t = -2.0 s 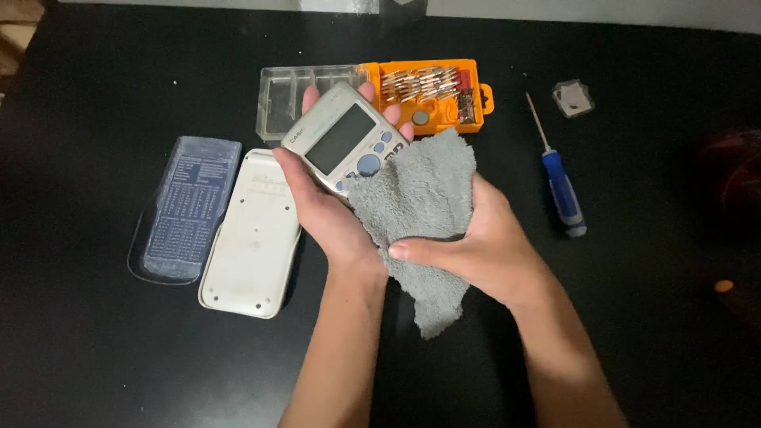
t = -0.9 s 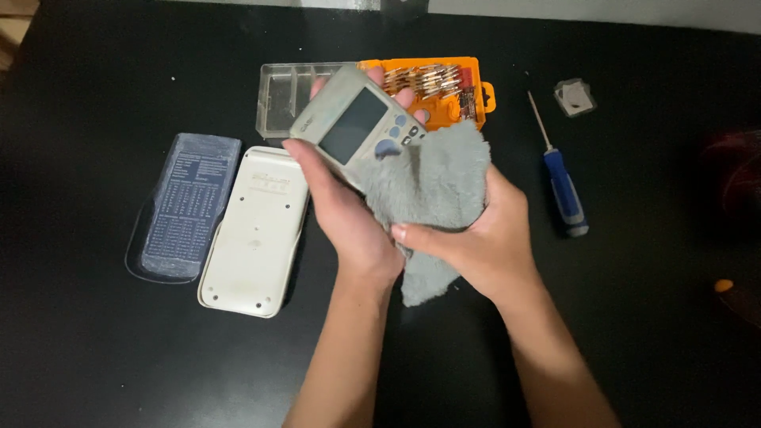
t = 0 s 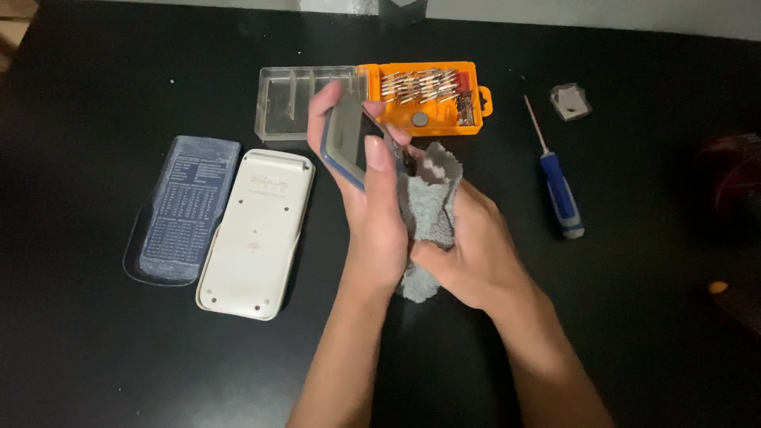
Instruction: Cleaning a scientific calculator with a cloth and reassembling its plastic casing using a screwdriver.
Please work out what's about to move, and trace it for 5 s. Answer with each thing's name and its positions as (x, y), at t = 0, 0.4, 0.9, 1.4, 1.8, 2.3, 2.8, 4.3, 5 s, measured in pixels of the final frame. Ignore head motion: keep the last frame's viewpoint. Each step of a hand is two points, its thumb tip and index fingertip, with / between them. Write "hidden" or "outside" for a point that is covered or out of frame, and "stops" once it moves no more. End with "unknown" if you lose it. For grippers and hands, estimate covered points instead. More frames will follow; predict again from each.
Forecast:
blue and silver scientific calculator: (378, 164) (391, 167) (406, 175) (369, 162) (367, 152) (371, 154) (415, 168) (470, 236) (419, 187)
gray cleaning cloth: (428, 208) (439, 241) (464, 247) (415, 203) (416, 179) (421, 182) (467, 183) (534, 212) (458, 199)
left hand: (376, 149)/(339, 91) (371, 144)/(347, 106) (360, 128)/(376, 72) (312, 125)/(330, 70) (338, 129)/(311, 75) (314, 133)/(314, 80) (324, 126)/(424, 88) (512, 220)/(525, 148) (381, 127)/(422, 99)
right hand: (412, 236)/(404, 171) (411, 254)/(403, 252) (423, 272)/(404, 248) (381, 272)/(401, 159) (397, 217)/(405, 176) (392, 225)/(414, 168) (449, 157)/(451, 201) (526, 166)/(485, 153) (433, 174)/(452, 99)

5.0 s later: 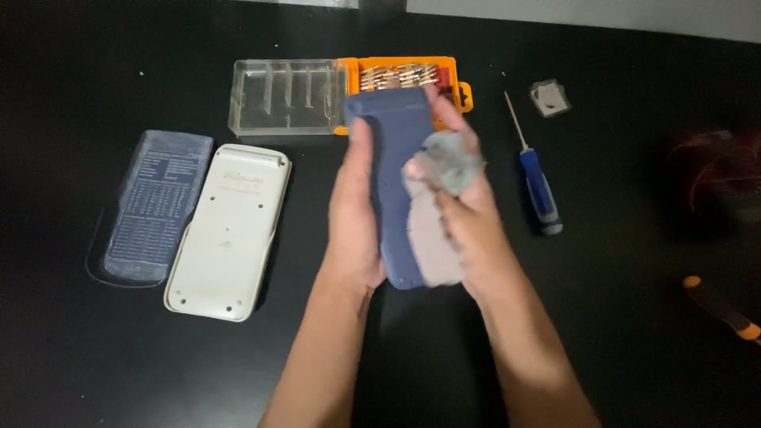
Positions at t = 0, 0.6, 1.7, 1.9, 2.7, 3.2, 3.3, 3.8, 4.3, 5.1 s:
blue and silver scientific calculator: (398, 188) (448, 215) (450, 280) (446, 285) (443, 257) (464, 220) (469, 222) (497, 222) (481, 202) (477, 178)
gray cleaning cloth: (438, 200) (512, 186) (574, 176) (557, 176) (494, 166) (505, 162) (518, 173) (570, 160) (550, 177) (526, 189)
left hand: (357, 126)/(401, 97) (468, 187)/(487, 191) (508, 214)/(538, 182) (509, 222)/(524, 250) (461, 185)/(482, 219) (529, 263)/(527, 181) (528, 279)/(512, 134) (526, 287)/(540, 156) (514, 219)/(526, 147) (485, 189)/(505, 132)
right hand: (411, 174)/(431, 98) (553, 137)/(504, 98) (592, 120)/(506, 103) (532, 125)/(488, 104) (459, 139)/(499, 96) (479, 143)/(500, 103) (499, 142)/(509, 109) (582, 160)/(505, 121) (564, 138)/(490, 122) (568, 180)/(494, 121)

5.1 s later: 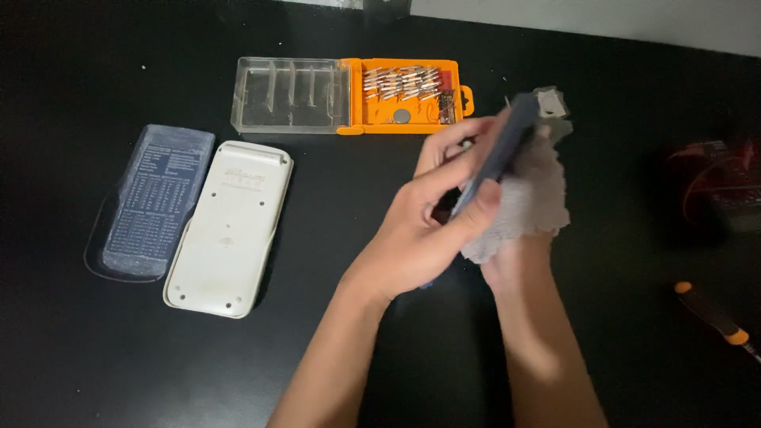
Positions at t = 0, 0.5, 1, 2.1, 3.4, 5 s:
blue and silver scientific calculator: (482, 184) (517, 220) (477, 214) (346, 153) (373, 153) (483, 154)
gray cleaning cloth: (529, 196) (600, 184) (563, 131) (405, 170) (444, 153) (542, 119)
left hand: (491, 195)/(511, 139) (544, 248)/(562, 176) (509, 195)/(503, 127) (301, 130)/(333, 118) (315, 132)/(423, 94) (490, 194)/(492, 128)
right hand: (571, 188)/(499, 128) (629, 197)/(567, 136) (533, 148)/(516, 103) (398, 197)/(379, 181) (471, 179)/(469, 112) (501, 157)/(494, 154)

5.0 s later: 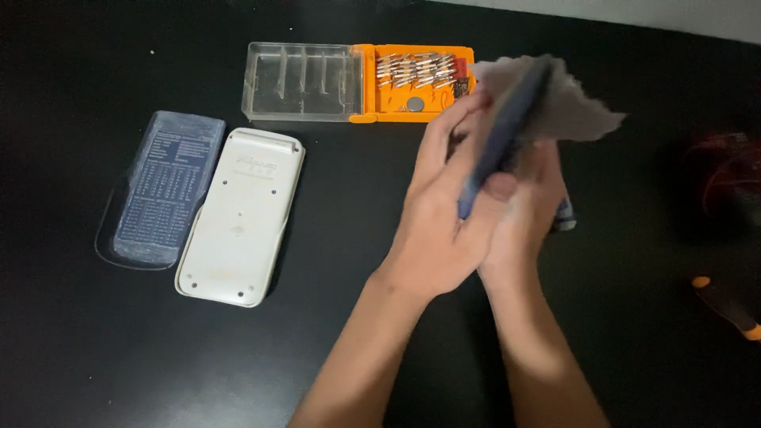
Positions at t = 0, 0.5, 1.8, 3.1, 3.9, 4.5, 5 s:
blue and silver scientific calculator: (502, 140) (431, 124) (341, 157) (410, 118) (422, 131) (440, 143) (478, 148)
gray cleaning cloth: (559, 107) (490, 124) (426, 187) (459, 186) (461, 184) (462, 167) (506, 143)
left hand: (509, 181)/(511, 113) (438, 173)/(451, 140) (409, 197)/(285, 124) (416, 138)/(421, 87) (409, 114)/(442, 77) (423, 96)/(467, 88) (464, 123)/(499, 121)
right hand: (514, 147)/(507, 144) (448, 160)/(445, 181) (408, 170)/(374, 178) (465, 145)/(450, 193) (471, 146)/(451, 189) (475, 139)/(460, 198) (509, 135)/(474, 163)

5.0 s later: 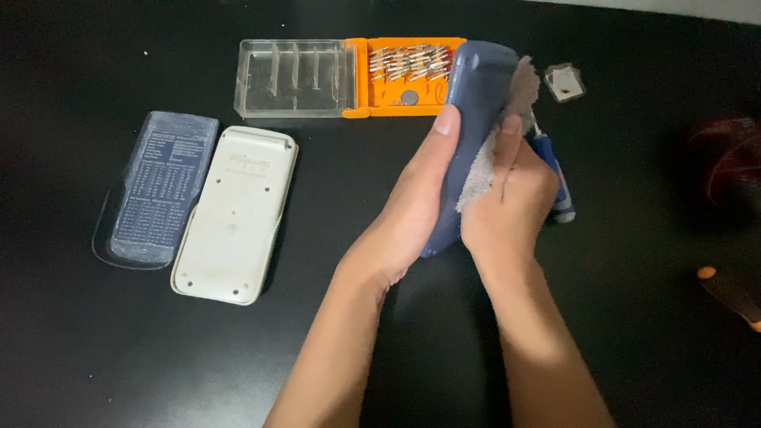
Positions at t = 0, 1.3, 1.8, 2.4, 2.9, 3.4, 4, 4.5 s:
blue and silver scientific calculator: (470, 143) (539, 172) (517, 182) (482, 202) (472, 201) (460, 186) (451, 177) (455, 176)
gray cleaning cloth: (499, 137) (626, 99) (613, 100) (576, 102) (507, 106) (470, 104) (454, 140) (456, 122)
left hand: (451, 117)/(492, 114) (525, 183)/(549, 162) (510, 163)/(519, 134) (499, 146)/(507, 167) (471, 133)/(474, 156) (445, 133)/(449, 145) (422, 125)/(431, 136) (429, 126)/(439, 141)
right hand: (501, 129)/(468, 158) (604, 150)/(584, 132) (552, 152)/(558, 119) (532, 143)/(538, 119) (500, 146)/(498, 87) (483, 141)/(472, 125) (471, 152)/(453, 106) (480, 142)/(466, 108)

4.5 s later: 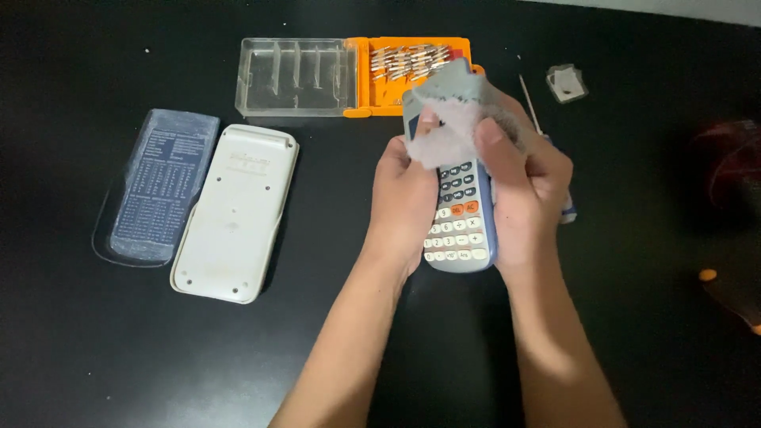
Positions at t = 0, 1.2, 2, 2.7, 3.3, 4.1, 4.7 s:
blue and silver scientific calculator: (457, 172) (502, 227) (511, 239) (526, 216) (495, 171) (369, 108) (338, 145)
gray cleaning cloth: (458, 117) (549, 126) (542, 122) (590, 118) (565, 87) (454, 136) (438, 195)
left hand: (431, 122)/(441, 137) (518, 185)/(503, 186) (532, 194)/(527, 200) (555, 259)/(563, 211) (512, 193)/(523, 199) (338, 95)/(370, 125) (394, 114)/(324, 99)
right hand: (482, 137)/(468, 103) (595, 121)/(547, 113) (590, 134)/(536, 140) (631, 121)/(591, 123) (564, 111)/(498, 111) (448, 149)/(444, 142) (418, 219)/(431, 189)

